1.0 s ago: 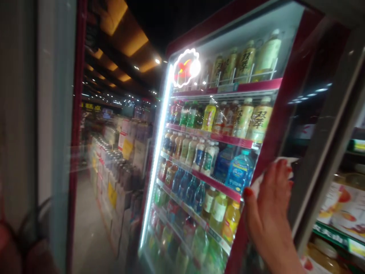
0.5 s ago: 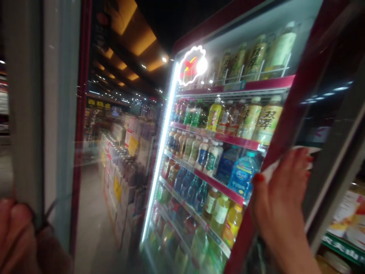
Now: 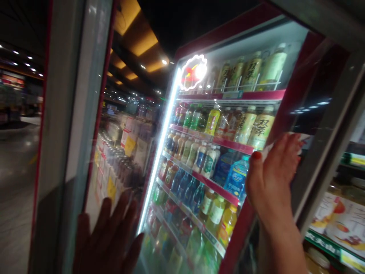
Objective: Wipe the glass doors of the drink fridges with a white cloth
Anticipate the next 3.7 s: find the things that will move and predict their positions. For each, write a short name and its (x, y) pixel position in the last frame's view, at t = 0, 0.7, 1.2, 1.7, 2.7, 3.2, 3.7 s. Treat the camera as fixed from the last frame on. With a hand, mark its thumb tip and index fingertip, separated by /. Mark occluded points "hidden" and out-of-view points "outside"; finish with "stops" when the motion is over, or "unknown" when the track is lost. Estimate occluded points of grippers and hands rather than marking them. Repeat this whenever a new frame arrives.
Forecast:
white cloth: (283, 147) (174, 145) (126, 123) (213, 168) (253, 262) (248, 240) (244, 236)
red-framed glass fridge door with yellow banner: (180, 194) (180, 200) (173, 212) (170, 206) (168, 201) (161, 217) (165, 226)
left hand: (140, 228)/(138, 204) (173, 199)/(122, 163) (172, 213)/(76, 195) unknown
right hand: (234, 163)/(268, 138) (183, 168)/(176, 133) (139, 151)/(113, 124) (198, 200)/(200, 173) (225, 271)/(249, 256) (216, 254)/(247, 246) (209, 253)/(235, 242)

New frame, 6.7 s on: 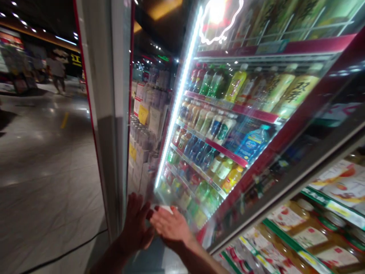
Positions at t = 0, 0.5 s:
white cloth: (165, 210) (199, 210)
red-framed glass fridge door with yellow banner: (182, 164) (178, 156)
left hand: (155, 218)/(148, 203) (162, 212)/(165, 201)
right hand: (164, 210)/(174, 207) (180, 215)/(191, 203)

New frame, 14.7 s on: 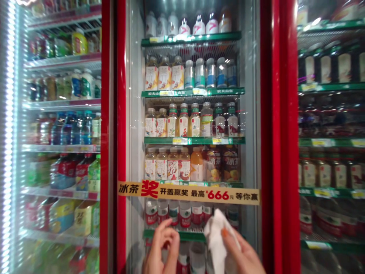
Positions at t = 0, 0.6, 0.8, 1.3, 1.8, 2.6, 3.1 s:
white cloth: hidden (257, 170) (213, 181) (215, 172) (212, 148) (177, 186) (227, 206)

